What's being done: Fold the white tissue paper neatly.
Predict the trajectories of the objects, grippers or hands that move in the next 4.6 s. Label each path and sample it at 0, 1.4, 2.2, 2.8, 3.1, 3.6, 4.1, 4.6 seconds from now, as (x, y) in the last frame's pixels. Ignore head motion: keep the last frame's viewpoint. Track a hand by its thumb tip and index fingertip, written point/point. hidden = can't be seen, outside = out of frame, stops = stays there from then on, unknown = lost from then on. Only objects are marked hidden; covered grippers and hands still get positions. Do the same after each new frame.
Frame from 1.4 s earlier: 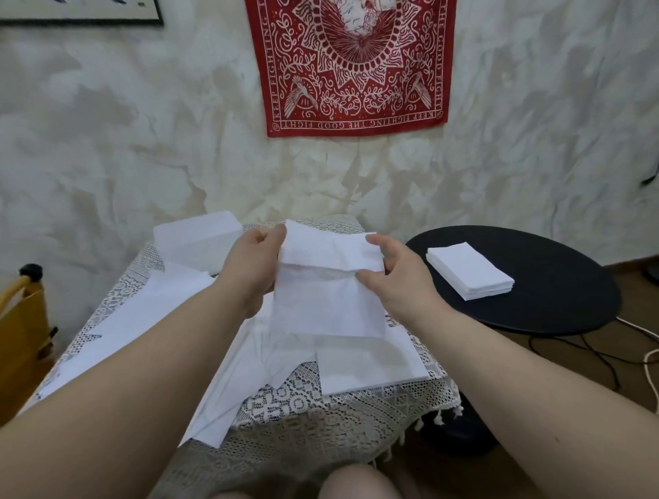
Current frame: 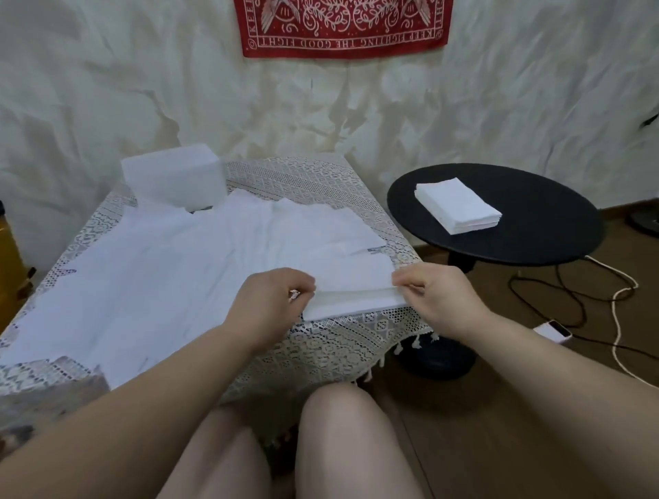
white tissue sheet: hidden hidden hidden (325, 230) (325, 230) (318, 228) (304, 177) (288, 199)
left hand: (310, 291)/(314, 289) (317, 314)/(304, 297) (321, 288)/(320, 270) (309, 270)/(310, 254) (293, 242)/(293, 225) (306, 230)/(303, 221) (282, 164)/(281, 173) (273, 167)/(267, 156)
right hand: (403, 288)/(393, 285) (382, 299)/(392, 289) (381, 285)/(381, 272) (368, 264)/(366, 253) (340, 250)/(333, 244) (337, 240)/(330, 236) (354, 163)/(365, 167) (306, 192)/(307, 198)

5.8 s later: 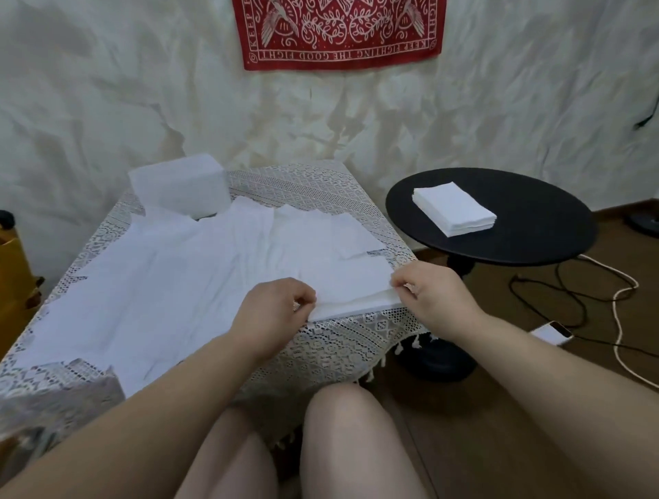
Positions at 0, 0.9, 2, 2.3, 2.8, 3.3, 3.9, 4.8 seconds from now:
white tissue sheet: hidden hidden hidden (328, 240) (314, 245) (315, 233) (331, 225) (327, 249)
left hand: (310, 303)/(315, 303) (320, 319)/(309, 298) (317, 318)/(312, 305) (305, 269)/(302, 259) (295, 260)/(289, 241) (291, 232)/(292, 229) (285, 189)/(288, 193) (285, 223)/(289, 222)
right hand: (400, 288)/(393, 288) (394, 301)/(397, 288) (366, 307)/(371, 314) (361, 263)/(359, 253) (339, 248)/(321, 237) (333, 216)/(332, 213) (352, 174)/(355, 197) (370, 227)/(367, 221)

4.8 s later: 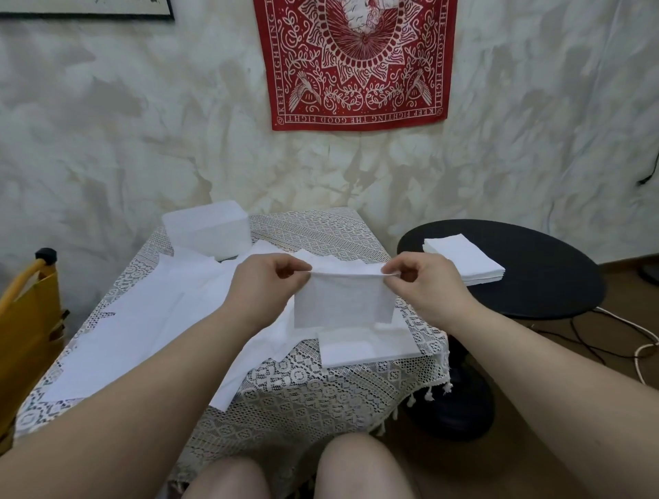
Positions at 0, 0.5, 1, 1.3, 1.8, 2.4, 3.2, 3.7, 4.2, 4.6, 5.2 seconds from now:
white tissue sheet: (344, 298) (361, 275) (362, 334) (362, 335) (364, 334) (365, 336) (365, 336) (365, 336) (365, 336) (365, 336) hidden
white tissue sheet: hidden hidden hidden hidden hidden (343, 290) (353, 286) (344, 246) (345, 276) (356, 285) (364, 333)
left hand: (306, 272)/(309, 271) (317, 279)/(322, 276) (329, 361)/(329, 357) (331, 362)/(321, 346) (331, 360)/(328, 358) (329, 349)/(333, 324) (347, 297)/(339, 274) (320, 238)/(328, 231) (327, 237)/(330, 233) (316, 261)/(317, 263) (324, 354)/(327, 352)
right hand: (384, 278)/(381, 273) (412, 278)/(404, 273) (410, 356)/(403, 349) (406, 347)/(405, 338) (409, 350)/(407, 347) (390, 343)/(387, 338) (376, 288)/(371, 284) (363, 250)/(366, 222) (355, 257)/(354, 260) (395, 277)/(397, 277) (409, 349)/(408, 351)

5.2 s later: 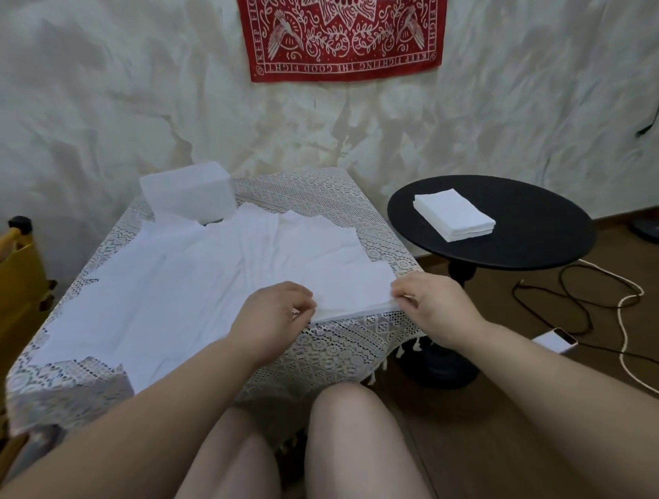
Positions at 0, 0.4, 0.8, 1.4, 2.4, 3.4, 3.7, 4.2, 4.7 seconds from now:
white tissue sheet: hidden hidden hidden hidden (325, 247) (318, 200) (320, 232) (322, 225) (334, 244)
left hand: (312, 310)/(315, 308) (322, 321)/(310, 300) (322, 316)/(311, 301) (315, 295)/(308, 282) (312, 275)/(310, 253) (308, 178)/(305, 183) (307, 178)/(307, 181) (299, 181)/(297, 182) (299, 207)/(302, 209)
right hand: (397, 302)/(396, 304) (399, 300)/(397, 306) (393, 305)/(393, 301) (388, 287)/(388, 270) (352, 270)/(353, 245) (345, 215)/(338, 185) (336, 211)/(335, 199) (343, 213)/(344, 218) (364, 228)/(368, 227)

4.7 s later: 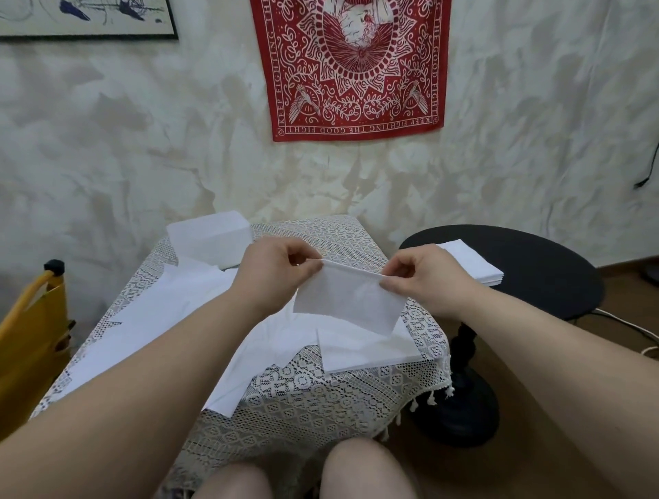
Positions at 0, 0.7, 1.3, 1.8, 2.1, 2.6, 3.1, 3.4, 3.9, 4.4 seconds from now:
white tissue sheet: (350, 296) (366, 336) (365, 343) stops
left hand: (319, 262)/(322, 263) (327, 352)/(331, 352) (333, 369)/(332, 364) (339, 366)/(323, 348) (338, 367)/(323, 352) (342, 362)/(326, 343) (341, 355)/(330, 323) (342, 353)/(330, 322) (314, 304)/(316, 290) (329, 301)/(321, 289)
right hand: (378, 281)/(382, 280) (410, 339)/(405, 339) (410, 353)/(406, 354) (398, 355)/(407, 345) (400, 353)/(410, 348) (398, 352)/(402, 340) (363, 359)/(366, 320) (361, 358)/(364, 320) (371, 303)/(362, 285) (356, 298)/(345, 289)

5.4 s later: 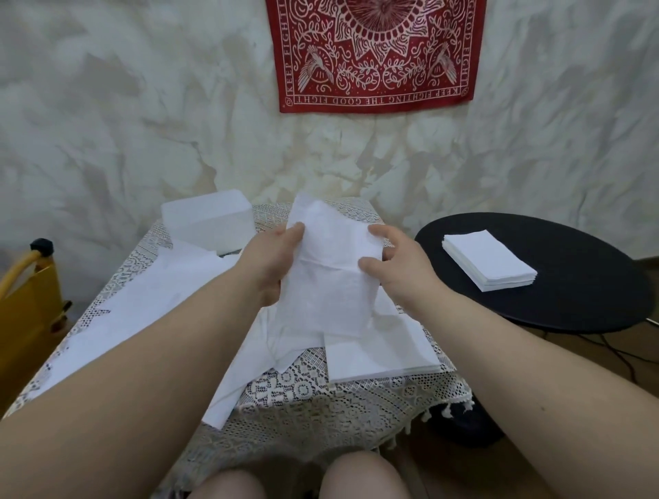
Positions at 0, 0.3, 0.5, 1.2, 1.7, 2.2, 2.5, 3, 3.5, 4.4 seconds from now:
white tissue sheet: (329, 268) (345, 268) (342, 263) (351, 291) (379, 336) (380, 343) hidden hidden hidden hidden
stack of folded white tissues: (381, 352) (381, 352) (381, 352) (381, 352) (381, 352) (382, 353) (377, 340) (339, 315) (341, 317) (351, 311)
left hand: (305, 226)/(312, 233) (309, 270)/(298, 212) (302, 255)/(304, 223) (317, 271)/(312, 273) (348, 355)/(349, 343) (354, 374)/(351, 351) (352, 340)/(334, 318) (323, 309)/(305, 287) (334, 320)/(333, 285) (332, 293)/(332, 280)
right hand: (360, 259)/(368, 225) (375, 250)/(379, 236) (369, 254)/(384, 247) (392, 265)/(388, 265) (431, 353)/(422, 350) (422, 370)/(417, 354) (421, 339)/(422, 338) (334, 382)/(340, 351) (349, 312)/(352, 270) (366, 291)/(361, 276)

